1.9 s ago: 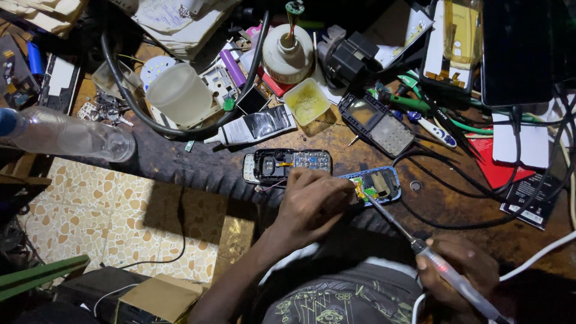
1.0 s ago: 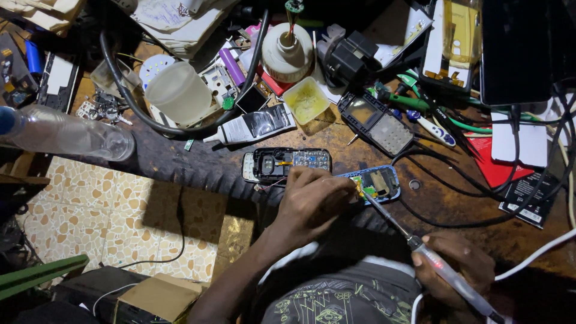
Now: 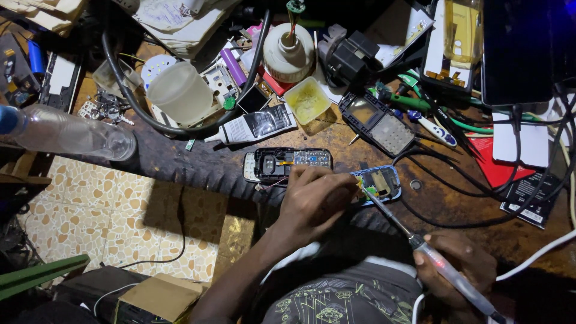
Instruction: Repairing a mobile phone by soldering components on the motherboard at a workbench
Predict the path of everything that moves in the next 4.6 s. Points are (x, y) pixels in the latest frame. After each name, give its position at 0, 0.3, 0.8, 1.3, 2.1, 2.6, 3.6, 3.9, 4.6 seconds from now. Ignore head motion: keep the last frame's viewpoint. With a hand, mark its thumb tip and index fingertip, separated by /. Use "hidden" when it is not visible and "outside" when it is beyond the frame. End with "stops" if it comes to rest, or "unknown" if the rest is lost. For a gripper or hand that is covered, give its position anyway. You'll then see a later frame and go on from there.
left hand: (345, 202)/(353, 181) (349, 200)/(353, 180) (344, 197)/(350, 180) (345, 196)/(350, 181) (349, 198)/(353, 178) (349, 197)/(353, 177) (300, 112)/(306, 67) (295, 112)/(309, 57) (312, 131)/(308, 75)

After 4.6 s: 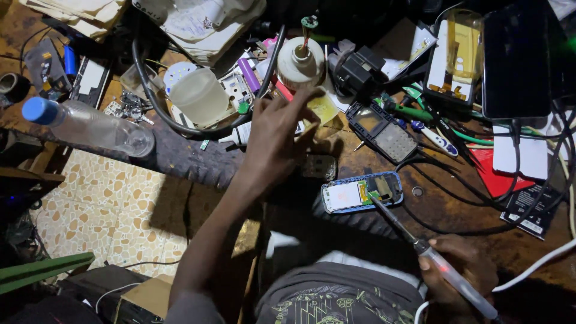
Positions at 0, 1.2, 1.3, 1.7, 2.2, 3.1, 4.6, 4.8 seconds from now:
left hand: (320, 134)/(319, 82) (352, 191)/(358, 167) (355, 198)/(361, 177) (353, 201)/(363, 173) (349, 202)/(358, 175) (351, 206)/(358, 181) (356, 205)/(361, 183) (351, 207)/(360, 181)

